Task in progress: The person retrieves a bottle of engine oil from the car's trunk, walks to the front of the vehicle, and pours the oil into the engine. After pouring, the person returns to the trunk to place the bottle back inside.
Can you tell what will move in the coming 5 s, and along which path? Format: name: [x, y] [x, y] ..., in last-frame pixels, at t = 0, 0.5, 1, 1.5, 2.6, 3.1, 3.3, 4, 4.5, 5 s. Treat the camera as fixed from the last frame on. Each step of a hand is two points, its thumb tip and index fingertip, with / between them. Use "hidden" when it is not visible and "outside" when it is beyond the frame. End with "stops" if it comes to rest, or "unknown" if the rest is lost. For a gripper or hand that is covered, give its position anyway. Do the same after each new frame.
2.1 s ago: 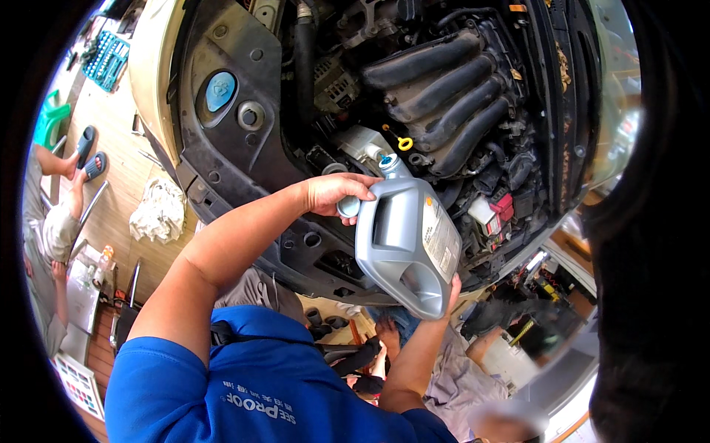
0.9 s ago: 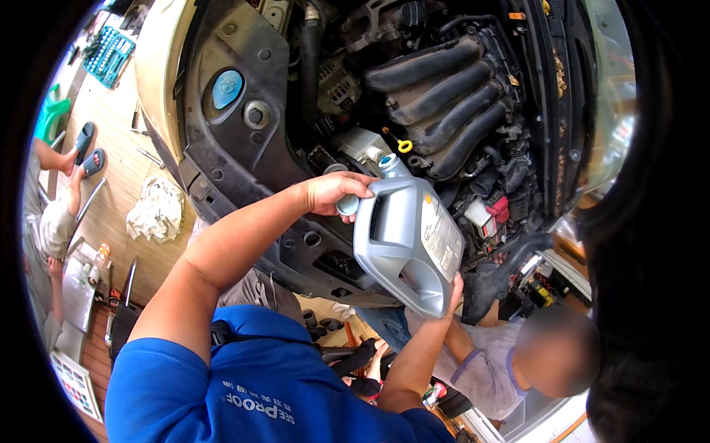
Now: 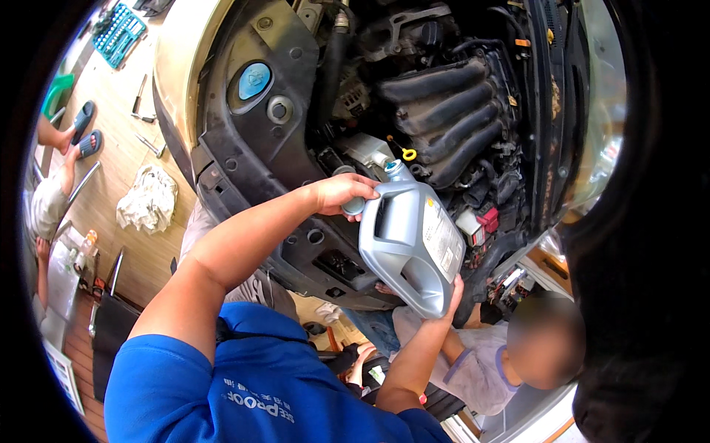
silver engine oil bottle: [413, 243] [416, 242] [418, 243] [423, 243] [430, 237] [430, 238] [429, 238] [433, 237] [409, 241] [414, 336]
left hand: [376, 195]/[388, 193] [378, 196]/[386, 197] [377, 195]/[384, 200] [378, 192]/[381, 204] [375, 188]/[375, 203] [376, 188]/[376, 203] [375, 189]/[375, 203] [374, 189]/[373, 204] [381, 191]/[387, 190] [371, 410]/[389, 251]
right hand: [459, 273]/[439, 258] [465, 274]/[443, 259] [474, 272]/[451, 258] [480, 272]/[464, 259] [498, 264]/[483, 259] [497, 264]/[482, 260] [498, 264]/[482, 259] [497, 265]/[487, 256] [449, 281]/[433, 262] [357, 250]/[354, 231]

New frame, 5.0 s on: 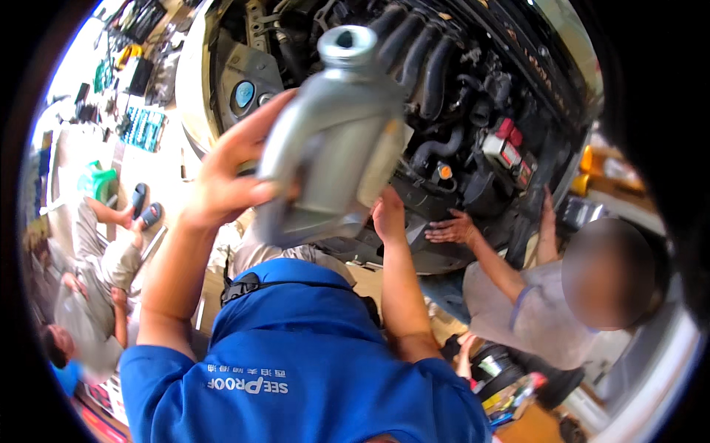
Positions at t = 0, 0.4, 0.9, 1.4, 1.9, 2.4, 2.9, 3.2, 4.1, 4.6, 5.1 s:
silver engine oil bottle: [331, 144] [240, 204] [258, 191] [247, 185] [245, 185] [244, 195] [242, 192] [242, 191] [247, 193] [248, 195] [256, 194]
black engine oil filler cap: hidden [335, 189] [388, 129] [375, 116] [376, 114] [381, 113] [380, 114] [382, 115] [379, 117] [377, 114] hidden
left hand: [276, 192]/[293, 99] [217, 247]/[206, 172] [237, 252]/[241, 176] [230, 254]/[238, 176] [231, 265]/[241, 189] [243, 277]/[256, 207] [238, 275]/[253, 203] [239, 276]/[254, 203] [240, 277]/[257, 210] [240, 278]/[258, 211] [236, 275]/[252, 205]
right hand: [380, 193]/[375, 181] [329, 196]/[343, 182] [377, 129]/[388, 117] [371, 119]/[384, 106] [372, 120]/[379, 108] [371, 113]/[386, 111] [375, 122]/[381, 106] [370, 113]/[388, 118] [371, 116]/[385, 114] [372, 122]/[381, 110] [364, 110]/[379, 115]

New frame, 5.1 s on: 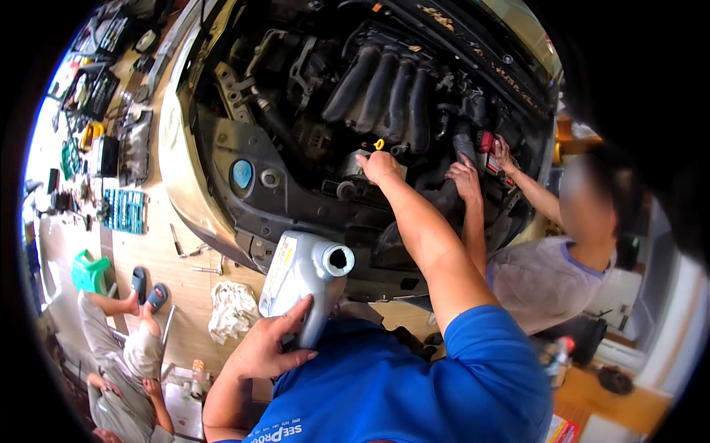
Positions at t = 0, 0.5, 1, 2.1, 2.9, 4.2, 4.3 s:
silver engine oil bottle: [304, 282] [306, 285] [306, 286] [304, 287] [301, 287] [475, 367] [478, 366]
left hand: [309, 359]/[306, 295] [303, 357]/[300, 296] [301, 359]/[295, 297] [299, 356]/[287, 291] [287, 349]/[281, 289] [469, 380]/[480, 352] [472, 379]/[482, 351]
right hand: [358, 160]/[371, 160] [355, 157]/[367, 162] [356, 158]/[370, 160] [355, 163]/[366, 155] [349, 163]/[371, 151] [453, 393]/[458, 388] [454, 395]/[460, 390]

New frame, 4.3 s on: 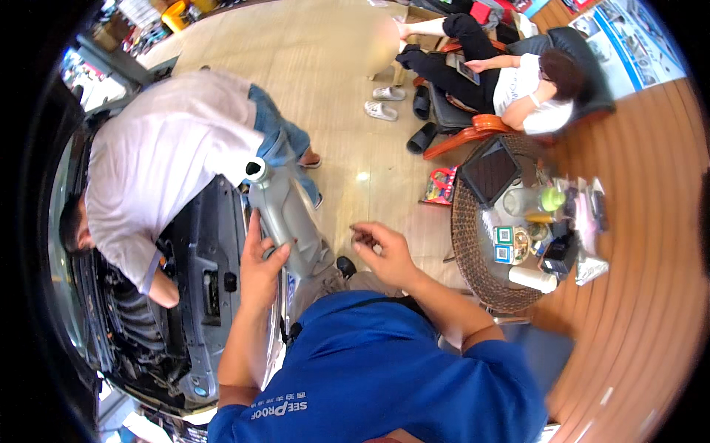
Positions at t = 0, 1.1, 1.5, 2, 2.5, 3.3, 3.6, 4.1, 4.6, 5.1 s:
silver engine oil bottle: [283, 218] [320, 20] outside outside outside outside [141, 4] [121, 20] [101, 40] [83, 62]
gray oil bottle cap: hidden [335, 24] outside outside outside outside outside [130, 6] [111, 26] [90, 49]
left hand: [289, 249]/[258, 214] [323, 18]/[316, 32] outside outside outside outside outside [133, 6]/[130, 9] [111, 27]/[110, 29] [90, 51]/[90, 52]
right hand: [354, 247]/[351, 229] [335, 21]/[331, 15] outside outside outside outside outside [128, 8]/[129, 7] [110, 28]/[113, 26] [89, 51]/[90, 51]

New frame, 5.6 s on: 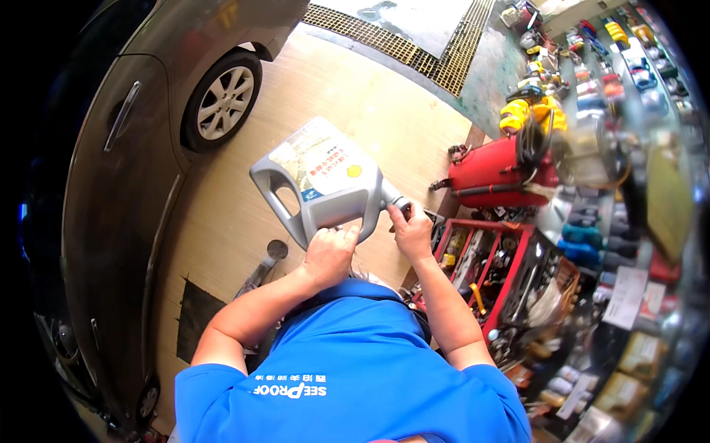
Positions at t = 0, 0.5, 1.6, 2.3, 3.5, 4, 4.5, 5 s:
silver engine oil bottle: [319, 183] [363, 53] outside outside outside outside outside outside
gray oil bottle cap: [405, 208] [423, 74] outside outside outside outside outside outside
left hand: [348, 251]/[354, 234] [384, 94]/[389, 80] outside outside outside outside outside outside
right hand: [389, 208]/[398, 206] [415, 76]/[426, 67] outside outside outside outside outside outside

